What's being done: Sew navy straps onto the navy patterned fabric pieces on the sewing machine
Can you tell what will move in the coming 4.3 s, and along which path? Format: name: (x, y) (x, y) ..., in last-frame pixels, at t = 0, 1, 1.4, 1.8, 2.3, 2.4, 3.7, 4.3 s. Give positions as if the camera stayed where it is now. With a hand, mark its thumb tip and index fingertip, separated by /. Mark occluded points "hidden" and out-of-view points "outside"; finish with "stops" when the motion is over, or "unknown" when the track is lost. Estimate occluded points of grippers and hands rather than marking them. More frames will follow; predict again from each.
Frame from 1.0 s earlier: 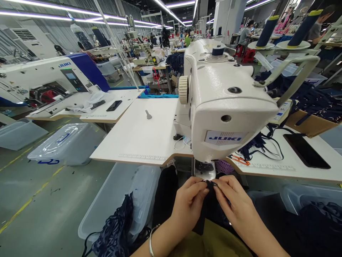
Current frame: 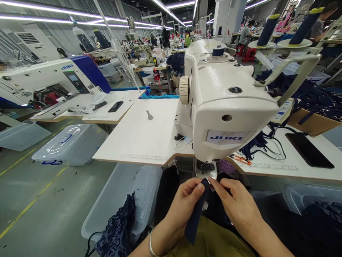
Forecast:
navy patterned fabric piece with strap: (201, 206) (211, 201) (211, 202) (211, 204) (210, 204) (208, 204) (205, 207) (209, 206)
left hand: (205, 185)/(207, 187) (204, 196)/(215, 192) (203, 197)/(214, 190) (205, 193)/(214, 191) (205, 193)/(213, 194) (207, 191)/(210, 195) (208, 188)/(209, 197) (210, 193)/(208, 206)
right hand: (221, 192)/(209, 180) (220, 197)/(210, 182) (219, 192)/(209, 186) (218, 196)/(209, 187) (219, 190)/(210, 185) (218, 190)/(209, 185) (215, 188)/(212, 194) (218, 192)/(208, 185)

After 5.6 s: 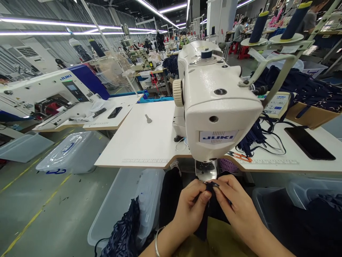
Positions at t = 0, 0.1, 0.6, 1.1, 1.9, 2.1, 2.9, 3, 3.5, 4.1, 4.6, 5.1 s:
navy patterned fabric piece with strap: (207, 207) (208, 207) (214, 201) (213, 201) (209, 210) (209, 209) (213, 207) (217, 205) (215, 209) (213, 193) (223, 209) (221, 209)
left hand: (209, 192)/(209, 204) (210, 192)/(209, 204) (207, 196)/(206, 207) (206, 194)/(203, 205) (210, 194)/(211, 197) (206, 191)/(209, 196) (207, 198)/(211, 200) (206, 201)/(211, 202) (202, 201)/(206, 198) (209, 211)/(216, 201) (219, 207)/(220, 193) (212, 220)/(211, 201)
right hand: (217, 189)/(207, 184) (218, 188)/(208, 184) (231, 163)/(226, 158) (231, 148)/(226, 144) (218, 197)/(209, 191) (218, 196)/(207, 189) (221, 193)/(220, 199) (233, 188)/(231, 194) (211, 200)/(211, 198) (214, 190)/(214, 207) (218, 190)/(220, 202) (223, 187)/(225, 197)

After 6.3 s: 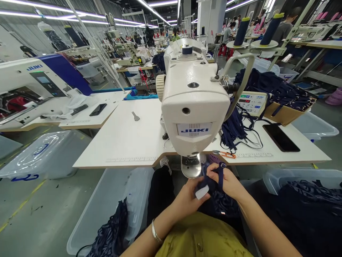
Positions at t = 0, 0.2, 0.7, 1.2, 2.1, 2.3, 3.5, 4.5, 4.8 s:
navy patterned fabric piece with strap: (215, 196) (207, 195) (210, 200) (210, 201) (210, 201) (207, 201) (203, 199) (213, 210) (208, 202)
left hand: (204, 192)/(204, 181) (189, 186)/(195, 179) (199, 198)/(204, 178) (200, 187)/(201, 185) (188, 210)/(185, 210) (199, 196)/(193, 202) (197, 200)/(199, 188) (207, 208)/(207, 211) (204, 203)/(204, 206)
right hand: (208, 171)/(209, 177) (207, 169)/(210, 175) (201, 183)/(202, 181) (200, 187)/(197, 185) (227, 161)/(223, 160) (214, 181)/(210, 198) (206, 199)/(206, 201) (203, 188)/(204, 196) (205, 199)/(207, 201)

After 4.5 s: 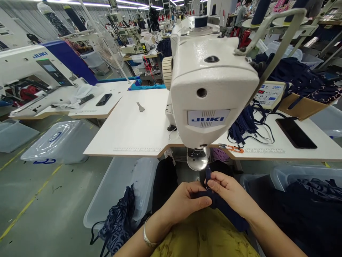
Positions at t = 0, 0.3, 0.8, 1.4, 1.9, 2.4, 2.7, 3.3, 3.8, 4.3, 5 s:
navy patterned fabric piece with strap: (219, 203) (213, 195) (210, 188) (209, 187) (209, 187) (201, 177) (202, 171) (203, 167) (203, 166) (196, 159) (193, 157)
left hand: (213, 201)/(212, 203) (209, 195)/(209, 198) (205, 195)/(208, 186) (205, 193)/(208, 186) (207, 195)/(210, 190) (193, 168)/(186, 170) (189, 170)/(196, 162) (197, 176)/(205, 168) (196, 175)/(205, 167) (200, 167)/(203, 158) (200, 167)/(202, 154)
right hand: (209, 180)/(209, 189) (210, 192)/(213, 193) (217, 194)/(215, 200) (216, 199)/(213, 200) (218, 202)/(212, 205) (203, 165)/(204, 166) (202, 161)/(202, 157) (206, 154)/(206, 155) (205, 150)/(205, 150) (204, 146)/(203, 149) (202, 141)/(197, 144)

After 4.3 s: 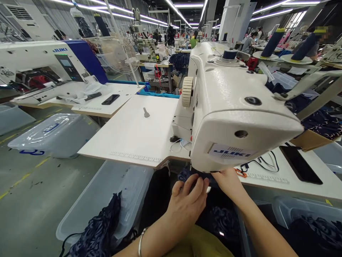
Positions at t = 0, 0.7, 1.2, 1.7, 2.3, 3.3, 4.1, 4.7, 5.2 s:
navy patterned fabric piece with strap: (200, 180) (197, 176) (192, 174) (188, 174) (186, 176) (210, 207) (209, 211) (207, 213) (204, 214)
left hand: (204, 191)/(208, 181) (204, 191)/(208, 176) (204, 190)/(207, 176) (202, 189)/(207, 176) (203, 190)/(205, 175) (201, 200)/(206, 195) (194, 204)/(203, 198) (198, 207)/(202, 201) (197, 206)/(199, 199)
right hand: (210, 166)/(208, 170) (208, 161)/(202, 163) (208, 163)/(201, 167) (209, 163)/(203, 165) (209, 163)/(202, 165) (220, 226)/(217, 229) (218, 241)/(213, 236) (216, 240)/(211, 239) (215, 243)/(211, 239)

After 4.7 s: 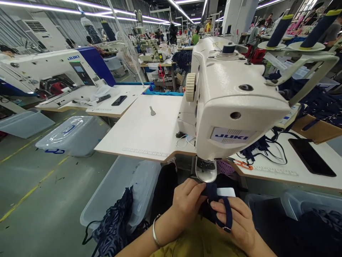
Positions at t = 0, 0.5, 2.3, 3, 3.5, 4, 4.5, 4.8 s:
navy patterned fabric piece with strap: (211, 193) (209, 194) (201, 193) (156, 187) stops
navy patterned fabric piece with strap: hidden hidden hidden (220, 203) (204, 197) (214, 182) (214, 178) (212, 177)
left hand: (204, 192)/(207, 187) (202, 191)/(205, 186) (174, 176)/(174, 174) unknown
right hand: (220, 219)/(216, 219) (219, 221)/(215, 218) (252, 180)/(251, 183) (221, 196)/(225, 200) (207, 207)/(202, 194) (215, 172)/(222, 178) (220, 169)/(214, 162) (216, 163)/(214, 169)

